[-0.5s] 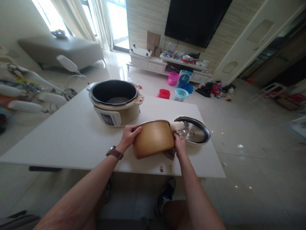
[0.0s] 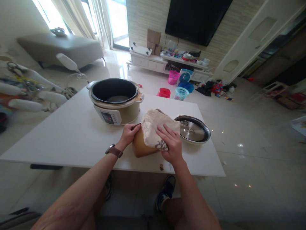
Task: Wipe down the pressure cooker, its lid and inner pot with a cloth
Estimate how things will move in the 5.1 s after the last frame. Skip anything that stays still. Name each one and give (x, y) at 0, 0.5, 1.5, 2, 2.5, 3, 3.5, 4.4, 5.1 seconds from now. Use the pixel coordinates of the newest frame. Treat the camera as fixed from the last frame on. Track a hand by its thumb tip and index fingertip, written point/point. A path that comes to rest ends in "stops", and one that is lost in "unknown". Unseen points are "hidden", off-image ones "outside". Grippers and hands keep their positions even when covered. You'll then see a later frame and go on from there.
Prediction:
golden inner pot: (147, 143) (151, 138) (153, 137) (147, 140) (152, 136) (152, 136) (147, 140) (153, 137) (147, 140)
cream cloth: (158, 128) (167, 123) (177, 126) (162, 125) (176, 125) (176, 126) (164, 124) (176, 126) (160, 124)
left hand: (141, 125)/(134, 133) (140, 126)/(132, 133) (142, 126)/(134, 133) (142, 126)/(133, 133) (133, 127)/(128, 135) (140, 125)/(132, 132) (143, 125)/(132, 133) (140, 128)/(134, 134) (143, 127)/(133, 134)
right hand: (161, 144)/(155, 131) (169, 136)/(169, 125) (174, 131)/(172, 131) (163, 140)/(160, 127) (174, 130)/(172, 129) (173, 131)/(172, 131) (164, 138)/(160, 127) (174, 130)/(172, 131) (162, 139)/(158, 127)

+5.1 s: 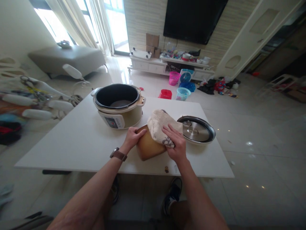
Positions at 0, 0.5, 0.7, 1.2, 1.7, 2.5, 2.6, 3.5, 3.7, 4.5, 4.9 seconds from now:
golden inner pot: (151, 143) (156, 139) (157, 139) (157, 138) (154, 140) (155, 138) (155, 139) (153, 141) (153, 141) (146, 145) (143, 146)
cream cloth: (163, 127) (178, 124) (179, 126) (179, 124) (166, 124) (178, 127) (178, 127) (169, 125) (176, 128) (163, 129) (156, 128)
left hand: (146, 130)/(136, 137) (141, 133)/(135, 139) (142, 133)/(137, 139) (147, 130)/(137, 137) (148, 130)/(138, 137) (140, 129)/(134, 136) (140, 128)/(133, 136) (141, 130)/(133, 138) (137, 131)/(131, 140) (139, 134)/(132, 142) (137, 134)/(132, 142)
right hand: (165, 141)/(160, 130) (176, 131)/(174, 133) (177, 132)/(176, 133) (177, 132)/(175, 132) (169, 138)/(167, 125) (175, 133)/(173, 134) (174, 133)/(173, 134) (172, 136)/(170, 128) (174, 134)/(172, 133) (162, 144)/(162, 134) (148, 139)/(152, 121)

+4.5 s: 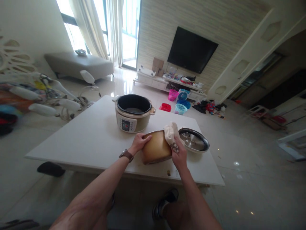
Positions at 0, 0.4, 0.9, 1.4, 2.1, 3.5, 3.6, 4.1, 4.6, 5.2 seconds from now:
golden inner pot: (156, 146) (154, 147) (149, 149) (150, 147) (148, 147) (150, 142) (151, 142) (149, 148) (146, 150) (143, 154)
cream cloth: (172, 134) (166, 133) (158, 134) (159, 131) (159, 131) (167, 133) (169, 138) (170, 143) (162, 136) (158, 141)
left hand: (152, 136)/(144, 143) (150, 136)/(143, 143) (146, 130)/(147, 135) (146, 130)/(145, 133) (143, 130)/(141, 137) (142, 128)/(137, 138) (140, 130)/(135, 139) (142, 133)/(136, 142) (146, 133)/(140, 140) (145, 134)/(141, 141)
right hand: (171, 146)/(170, 138) (160, 141)/(163, 126) (150, 141)/(152, 126) (149, 139)/(153, 124) (147, 138)/(150, 123) (163, 131)/(162, 132) (165, 135)/(162, 137) (168, 142)/(164, 142) (159, 147)/(161, 135) (154, 156)/(152, 141)

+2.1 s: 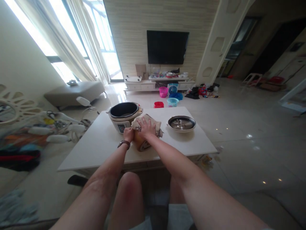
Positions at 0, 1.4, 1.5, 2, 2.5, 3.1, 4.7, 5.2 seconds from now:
golden inner pot: (142, 139) (144, 135) (144, 135) (142, 139) (140, 141) (138, 144) hidden (144, 133)
cream cloth: (146, 124) (156, 124) (159, 127) (159, 131) (149, 127) (145, 131) hidden (158, 120)
right hand: (138, 132)/(138, 120) (152, 123)/(152, 125) (155, 126)/(154, 129) (156, 130)/(155, 132) (148, 134)/(149, 127) (145, 142)/(141, 132) unknown

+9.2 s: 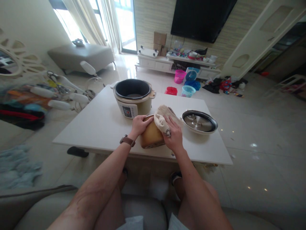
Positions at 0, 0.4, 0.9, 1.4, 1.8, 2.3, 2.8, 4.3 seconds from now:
golden inner pot: (153, 133) (157, 128) (158, 129) (153, 133) (159, 129) (158, 129) (150, 137) (155, 132)
cream cloth: (165, 119) (175, 117) (179, 120) (166, 119) (180, 119) (179, 120) (163, 125) (170, 117)
left hand: (152, 117)/(146, 124) (145, 119)/(143, 125) (152, 117)/(144, 124) (154, 117)/(148, 125) (150, 118)/(143, 125) (152, 117)/(145, 123) stops
right hand: (161, 130)/(160, 118) (173, 121)/(171, 120) (177, 121)/(174, 122) (161, 131)/(160, 119) (177, 121)/(175, 122) (177, 122)/(175, 123) (158, 137)/(153, 123) (167, 127)/(166, 117)

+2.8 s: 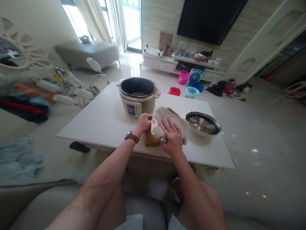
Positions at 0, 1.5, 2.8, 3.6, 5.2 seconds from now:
golden inner pot: (153, 136) (159, 132) (158, 134) (165, 131) (163, 129)
cream cloth: (168, 125) (174, 117) (170, 121) (186, 123) hidden
left hand: (157, 119)/(151, 124) (158, 116)/(150, 123) (158, 116)/(152, 124) (159, 117)/(150, 123) (153, 114)/(146, 123)
right hand: (161, 136)/(157, 122) (171, 127)/(171, 117) (166, 132)/(163, 121) (184, 123)/(181, 125) unknown

